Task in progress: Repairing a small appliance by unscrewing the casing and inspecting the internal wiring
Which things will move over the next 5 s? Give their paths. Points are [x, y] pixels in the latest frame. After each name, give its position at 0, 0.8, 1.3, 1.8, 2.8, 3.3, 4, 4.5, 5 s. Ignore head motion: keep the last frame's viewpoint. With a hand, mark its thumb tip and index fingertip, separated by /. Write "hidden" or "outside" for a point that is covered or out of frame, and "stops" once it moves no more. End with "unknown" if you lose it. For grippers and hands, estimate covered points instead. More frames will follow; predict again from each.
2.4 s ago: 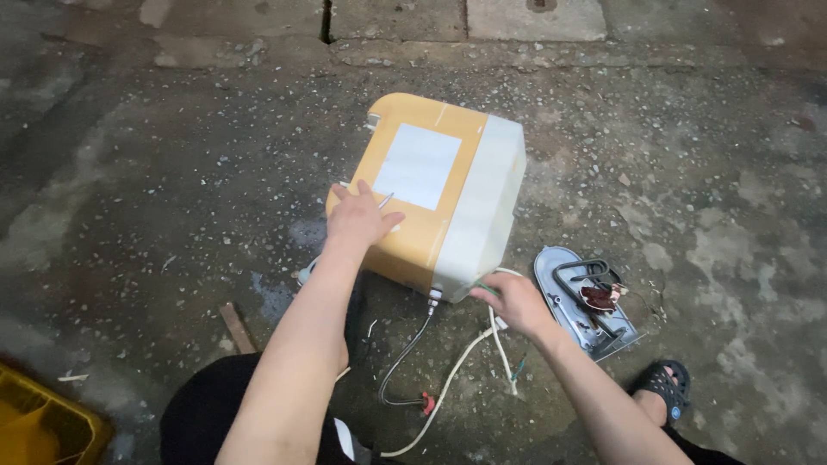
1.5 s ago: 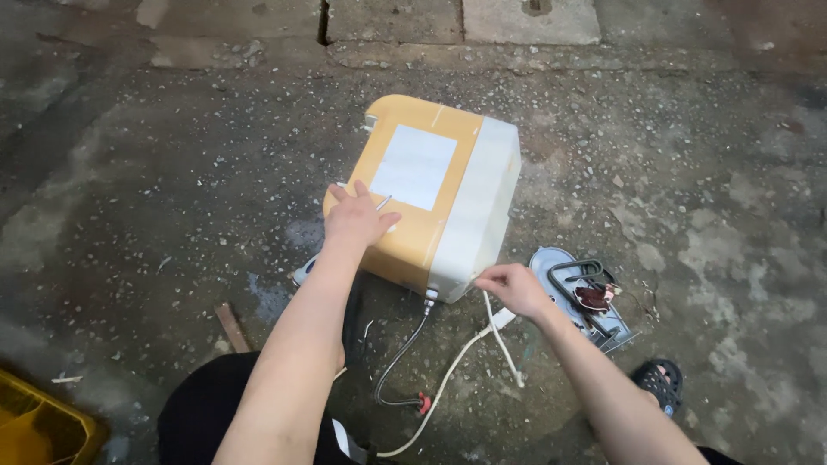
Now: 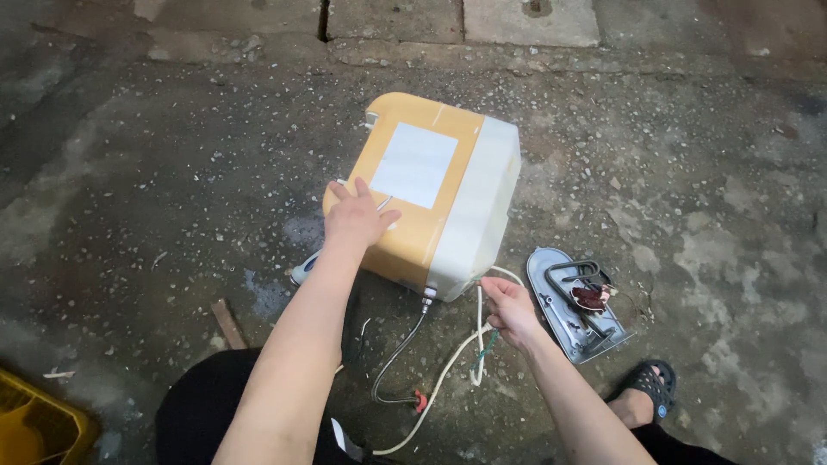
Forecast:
thin green wire: [488, 341] [470, 343] [489, 285] [508, 344] [528, 325] [527, 326] [518, 346] [520, 346] [507, 343]
right hand: [482, 279]/[474, 283] [474, 284]/[468, 286] [490, 283]/[489, 284] [495, 289]/[489, 284] [506, 286]/[503, 281] [495, 282]/[492, 278] [483, 284]/[484, 288] [482, 285]/[481, 287] [487, 292]/[482, 299]

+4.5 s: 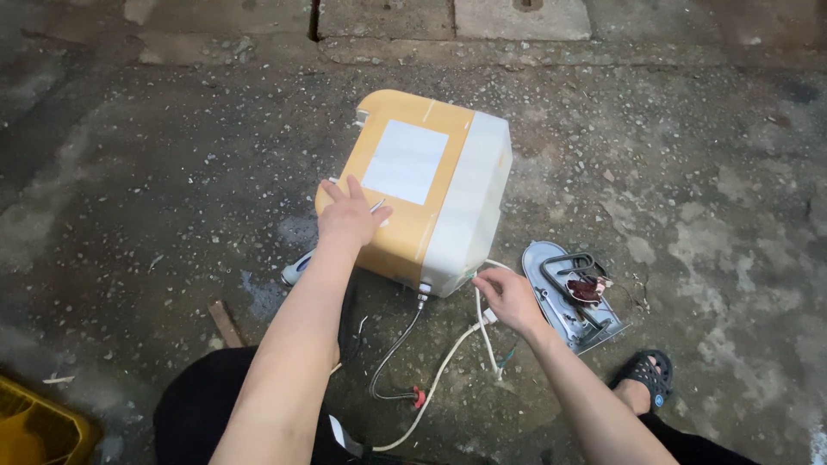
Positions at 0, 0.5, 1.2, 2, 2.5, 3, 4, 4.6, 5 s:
yellow and white water heater: [416, 192] [416, 192] [416, 192] [416, 192] [416, 192] [408, 182] [363, 160] [396, 191] [407, 227]
thin green wire: [513, 338] [500, 336] [502, 339] [477, 288] [498, 260] [476, 281] [435, 251] [485, 153] [468, 150]
screwdriver with blue and white handle: [329, 240] [330, 240] [331, 240] [331, 240] [326, 240] [301, 218] [274, 202] hidden hidden
left hand: [387, 209]/[349, 181] [387, 208]/[348, 182] [386, 208]/[349, 182] [384, 209]/[346, 182] [384, 209]/[347, 181] [366, 241]/[338, 169] [321, 216]/[290, 180] [422, 304]/[405, 277] [467, 333]/[454, 307]
right hand: [475, 279]/[474, 282] [480, 286]/[474, 293] [471, 277]/[469, 281] [472, 286]/[469, 292] [511, 257]/[483, 259] [468, 244]/[467, 244] [402, 174]/[435, 185] [464, 154]/[493, 154] [445, 163]/[480, 145]

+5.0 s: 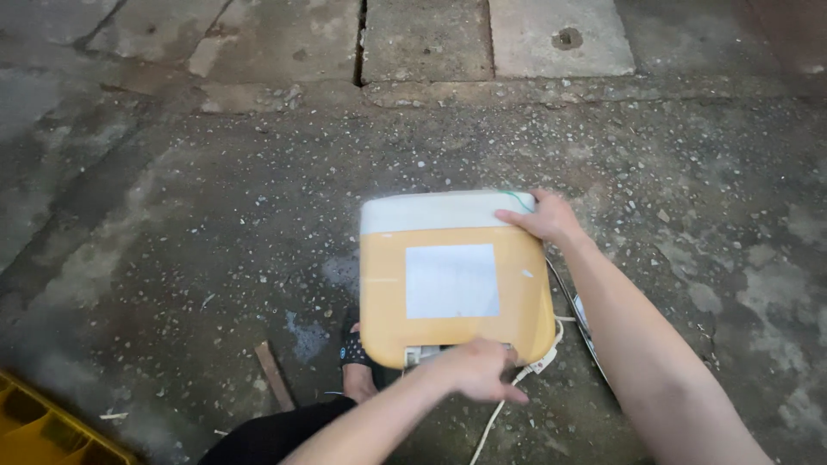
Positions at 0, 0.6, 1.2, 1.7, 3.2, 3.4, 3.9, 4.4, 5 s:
yellow and white water heater: [456, 278] [451, 280] [436, 356] [440, 375] [412, 336] [413, 337] [408, 342] [409, 336] [396, 325]
thin green wire: [519, 199] [525, 200] [532, 318] [525, 460] [383, 390] [390, 413] outside [454, 457] [410, 450]
screwdriver with blue and white handle: hidden [409, 334] [380, 439] [328, 450] [284, 359] [285, 372] [291, 351] [296, 331] [335, 448]
left hand: [529, 403]/[509, 367] [432, 347]/[440, 342] outside/[418, 457] outside [364, 321]/[349, 282] [362, 335]/[347, 294] [352, 359]/[344, 310] [340, 346]/[335, 307] [380, 442]/[412, 443]
right hand: [497, 214]/[531, 193] [497, 220]/[531, 200] [508, 346]/[553, 296] outside/[551, 437] [350, 423]/[375, 396] [397, 421]/[384, 447] outside outside outside

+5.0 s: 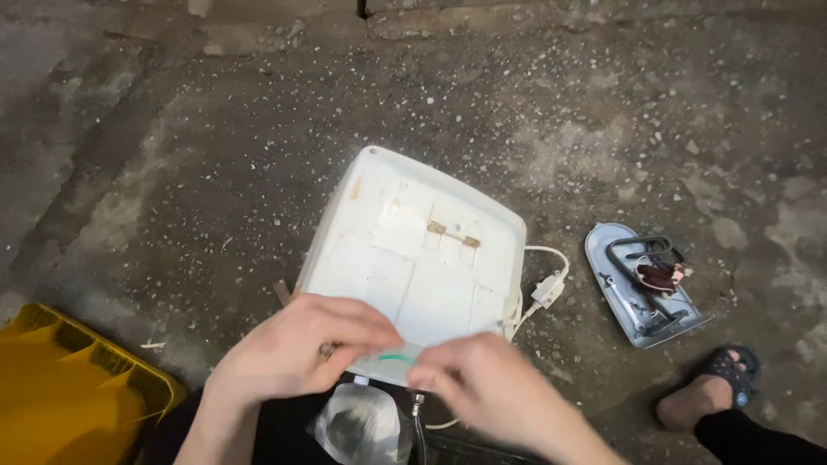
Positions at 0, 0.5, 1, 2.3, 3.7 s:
thin green wire: [401, 358] [389, 296] [437, 282] [238, 176] [298, 179]
screwdriver with blue and white handle: [326, 350] hidden hidden hidden [232, 239]
left hand: [368, 347]/[400, 349] [363, 300]/[372, 303] [341, 313]/[352, 309] [241, 183]/[249, 179] [273, 223]/[285, 221]
right hand: [405, 379]/[408, 395] [396, 315]/[400, 320] [517, 266]/[543, 290] [214, 149]/[225, 149] [308, 152]/[321, 155]

